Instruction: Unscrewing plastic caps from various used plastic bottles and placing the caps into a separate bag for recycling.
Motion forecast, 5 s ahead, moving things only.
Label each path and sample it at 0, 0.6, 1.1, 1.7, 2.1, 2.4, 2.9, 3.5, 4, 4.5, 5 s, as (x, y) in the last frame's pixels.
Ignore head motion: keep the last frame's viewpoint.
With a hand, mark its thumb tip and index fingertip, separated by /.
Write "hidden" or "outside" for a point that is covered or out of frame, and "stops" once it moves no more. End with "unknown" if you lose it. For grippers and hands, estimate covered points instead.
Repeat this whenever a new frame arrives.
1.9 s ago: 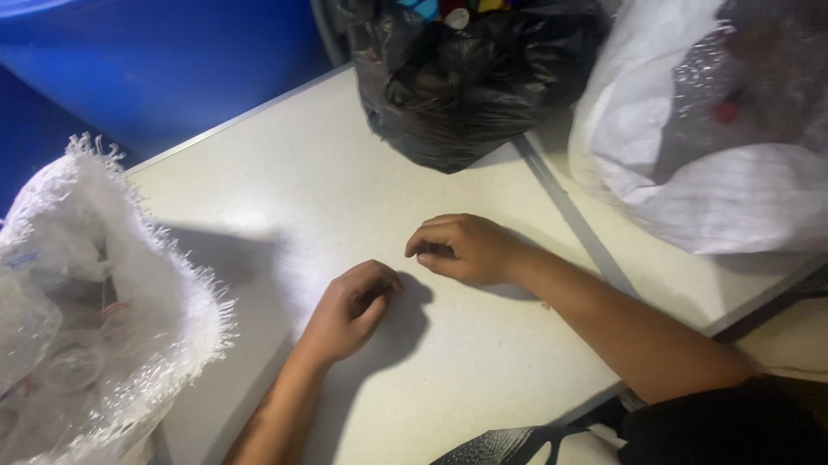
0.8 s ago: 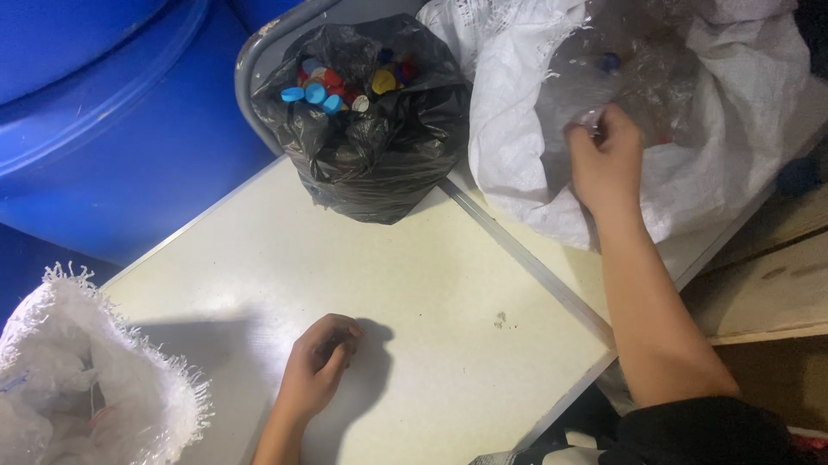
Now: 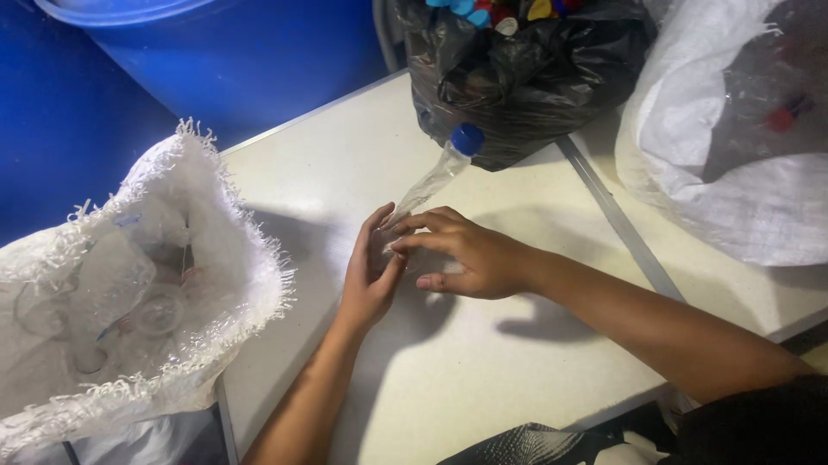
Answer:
crumpled clear plastic bottle with blue neck ring: (417, 200) (372, 222) (360, 221) (346, 231) (346, 231) (344, 225) (347, 232) (336, 227) (366, 204) (373, 200) (373, 200)
blue bottle cap: (466, 138) (448, 204) (436, 214) (423, 247) (428, 247) (427, 240) (434, 238) (449, 240) (449, 240) (449, 240) (446, 233)
left hand: (407, 257)/(391, 208) (323, 233)/(310, 212) (380, 256)/(361, 225) (408, 267)/(403, 230) (411, 265)/(405, 233) (411, 262)/(404, 231) (409, 260)/(398, 228) (398, 283)/(396, 238) (382, 276)/(400, 242) (343, 249)/(344, 237) (346, 248)/(335, 212)
right hand: (417, 290)/(395, 243) (450, 196)/(443, 195) (434, 212)/(438, 219) (418, 264)/(424, 242) (416, 251)/(442, 258) (411, 256)/(436, 253) (433, 259)/(431, 226) (452, 270)/(445, 227) (471, 241)/(445, 225) (469, 222)/(443, 210) (457, 253)/(438, 226)

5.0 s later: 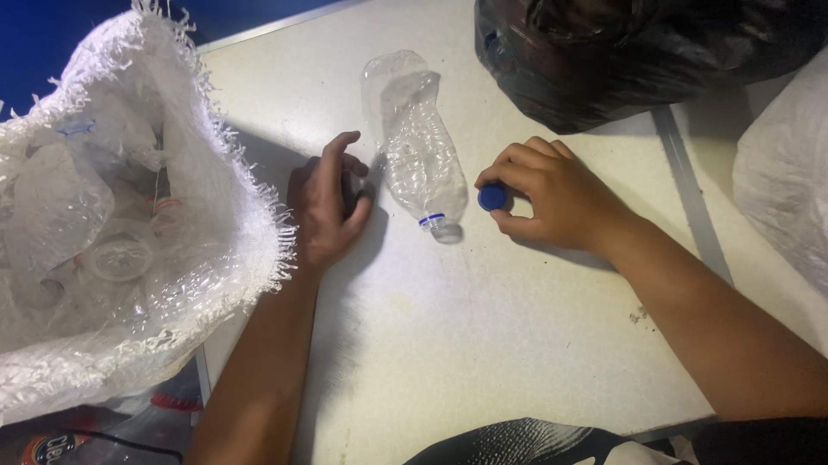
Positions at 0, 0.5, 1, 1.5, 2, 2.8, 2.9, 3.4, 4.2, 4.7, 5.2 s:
crumpled clear plastic bottle with blue neck ring: (411, 139) (411, 139) (411, 139) (414, 146) (22, 257) hidden hidden hidden hidden hidden hidden
left hand: (364, 191)/(358, 144) (380, 195)/(390, 144) (378, 190)/(375, 137) (381, 181)/(378, 146) (281, 166)/(260, 157) (393, 194)/(392, 185) (388, 180)/(393, 185) (396, 175)/(396, 161) (487, 275)/(503, 256) (502, 265)/(509, 252) (506, 261)/(515, 250)
right hand: (499, 222)/(483, 185) outside (471, 159)/(436, 133) (451, 153)/(454, 140) (119, 238)/(87, 234) (234, 268)/(209, 266) (324, 262)/(308, 254) (516, 210)/(529, 217) (517, 218)/(506, 209) outside outside

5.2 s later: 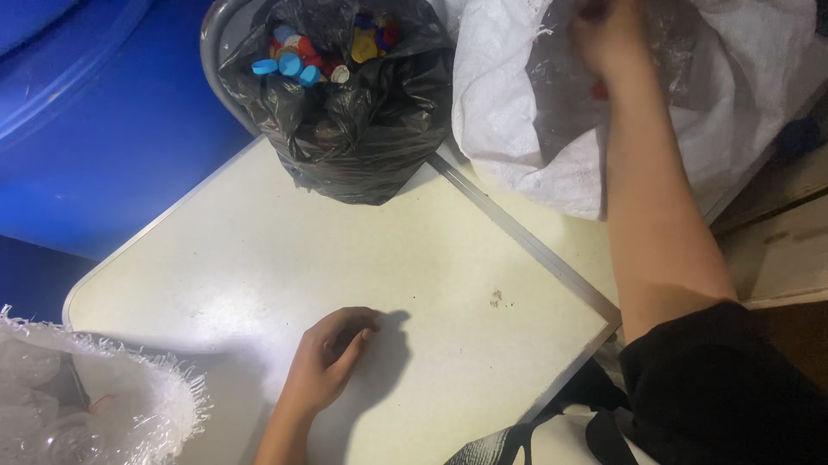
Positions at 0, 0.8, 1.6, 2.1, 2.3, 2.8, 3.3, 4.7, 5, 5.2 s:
small clear plastic bottle with red neck ring: hidden (623, 21) (271, 288) (281, 298) (294, 300) (307, 305) (295, 315) (263, 315) stops
blue bottle cap: hidden hidden (272, 230) (311, 241) (330, 246) (353, 256) (327, 257) (339, 262) (337, 262) (311, 237)
left hand: (368, 334)/(375, 321) (366, 335)/(372, 321) (271, 322)/(249, 293) (276, 332)/(252, 305) (285, 334)/(263, 307) (291, 340)/(275, 309) (261, 329)/(269, 308) (217, 326)/(241, 333) (221, 325)/(244, 332) (224, 323)/(245, 329)
right hand: (577, 36)/(587, 4) (615, 47)/(639, 4) (331, 337)/(290, 341) (336, 224)/(329, 243) (334, 219)/(340, 250) (338, 239)/(383, 258) (327, 268)/(341, 264) (344, 277)/(328, 251) (343, 277)/(329, 254) (317, 254)/(310, 230)

